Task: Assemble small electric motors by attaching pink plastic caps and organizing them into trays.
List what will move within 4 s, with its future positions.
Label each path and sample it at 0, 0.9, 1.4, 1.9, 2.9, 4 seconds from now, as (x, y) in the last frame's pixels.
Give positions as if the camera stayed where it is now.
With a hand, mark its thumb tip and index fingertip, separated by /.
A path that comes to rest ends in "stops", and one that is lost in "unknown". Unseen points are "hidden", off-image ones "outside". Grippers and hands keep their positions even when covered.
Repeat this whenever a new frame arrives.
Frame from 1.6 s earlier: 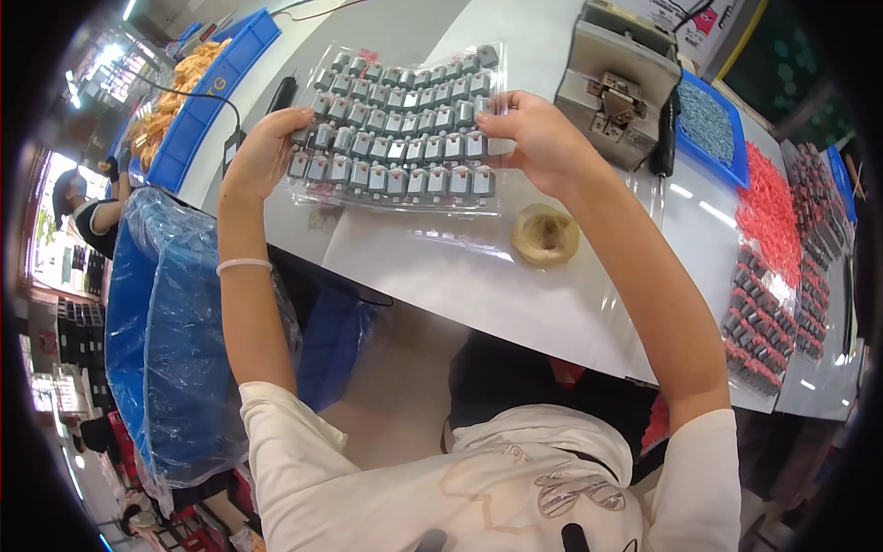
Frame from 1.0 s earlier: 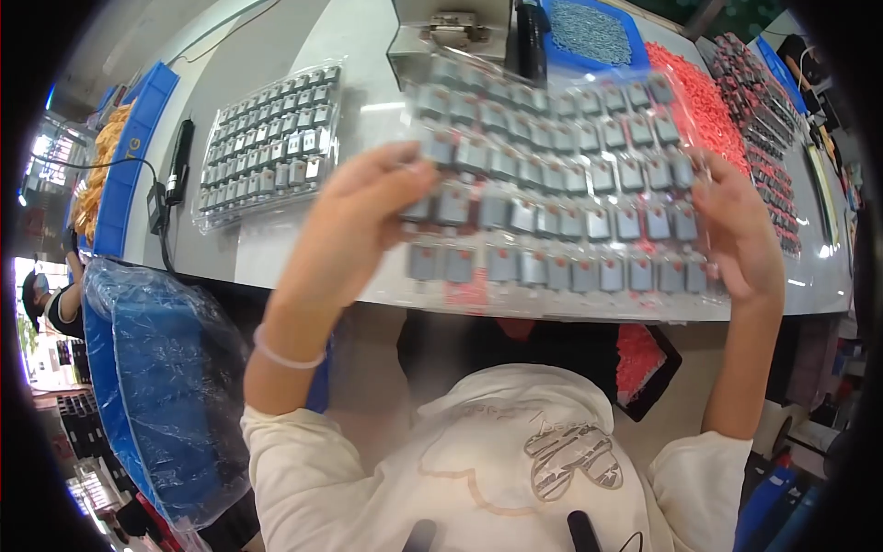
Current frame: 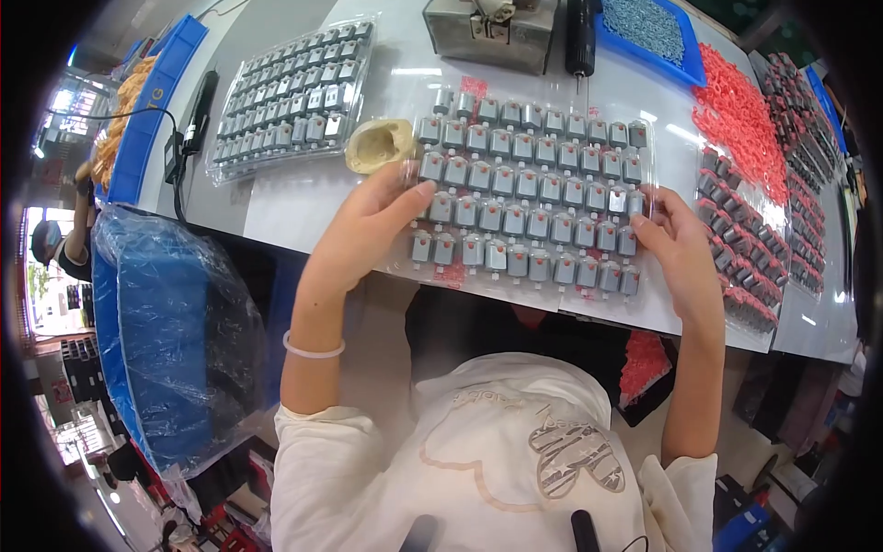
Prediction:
small grey motor: (629, 280) (630, 298) (630, 310) (600, 303) (567, 299) (567, 307)
left hand: (428, 184)/(436, 173) (609, 302)/(624, 270) (628, 337)/(636, 285) (605, 311)/(600, 282) (567, 308)/(568, 276) (569, 314)/(568, 284)
right hand: (639, 218)/(634, 194) (752, 324)/(756, 300) (777, 173)/(774, 160) (762, 148)/(763, 140) (768, 148)/(770, 141) (735, 136)/(737, 125)

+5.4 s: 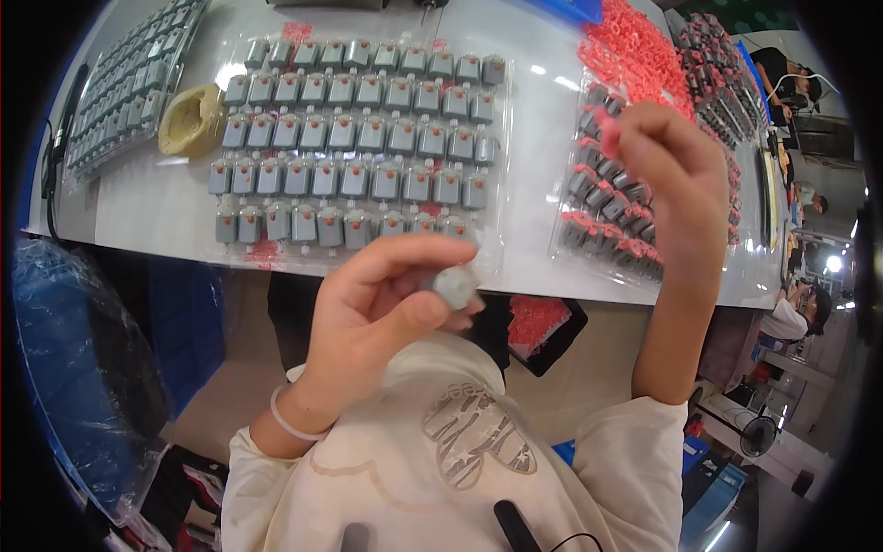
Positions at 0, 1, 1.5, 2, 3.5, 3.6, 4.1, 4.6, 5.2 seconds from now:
small grey motor: (454, 287) (502, 329) (512, 329) (553, 322) (645, 132) stops
small grey motor: (453, 228) (453, 228) (453, 228) (453, 228) (476, 336) (481, 346) (472, 329) (481, 342) (486, 375)
pink plastic cap: (608, 134) (518, 327) (526, 330) (574, 325) (651, 124) stops
pink plastic cap: hidden hidden hidden hidden hidden hidden (625, 190) (485, 336) (503, 383)
left hand: (438, 299)/(450, 249) (501, 351)/(501, 286) (536, 364)/(518, 276) (511, 346)/(530, 274) (467, 337)/(484, 315) (476, 365)/(494, 331) (471, 355)/(486, 303) (493, 368)/(478, 311) (487, 394)/(494, 331)
right hand: (625, 135)/(608, 132) (514, 359)/(525, 319) (524, 371)/(531, 334) (557, 354)/(572, 297) (620, 57)/(623, 55) (617, 56)/(621, 57) (641, 169)/(632, 163) (510, 345)/(511, 334) (505, 416)/(499, 373)

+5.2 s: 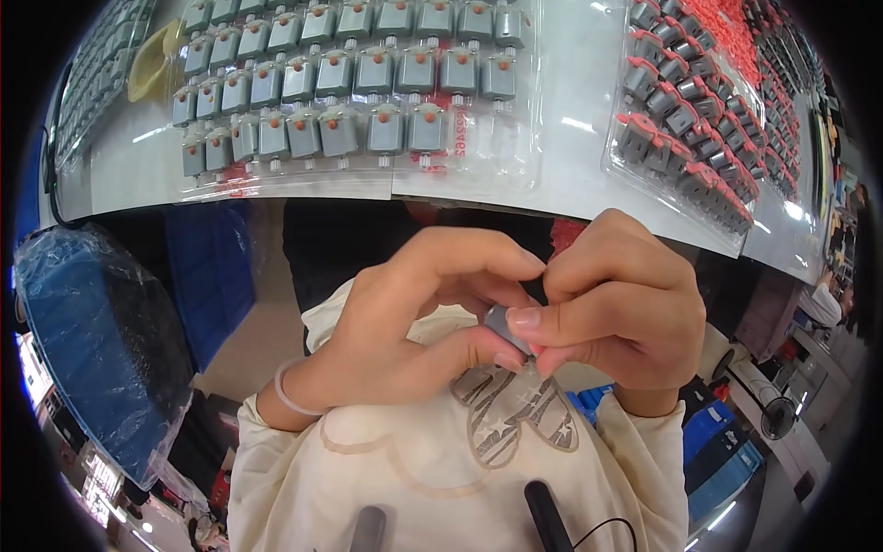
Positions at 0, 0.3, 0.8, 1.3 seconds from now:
small grey motor: (508, 327) (512, 338) (501, 297) (574, 296)
pink plastic cap: (533, 338) (529, 350) (523, 312) (578, 285)
left hand: (511, 350)/(522, 263) (536, 374)/(516, 265) (529, 331)/(489, 263) (530, 337)/(534, 222)
right hand: (532, 386)/(528, 325) (535, 383)/(533, 348) (533, 335)/(532, 309) (565, 327)/(578, 265)

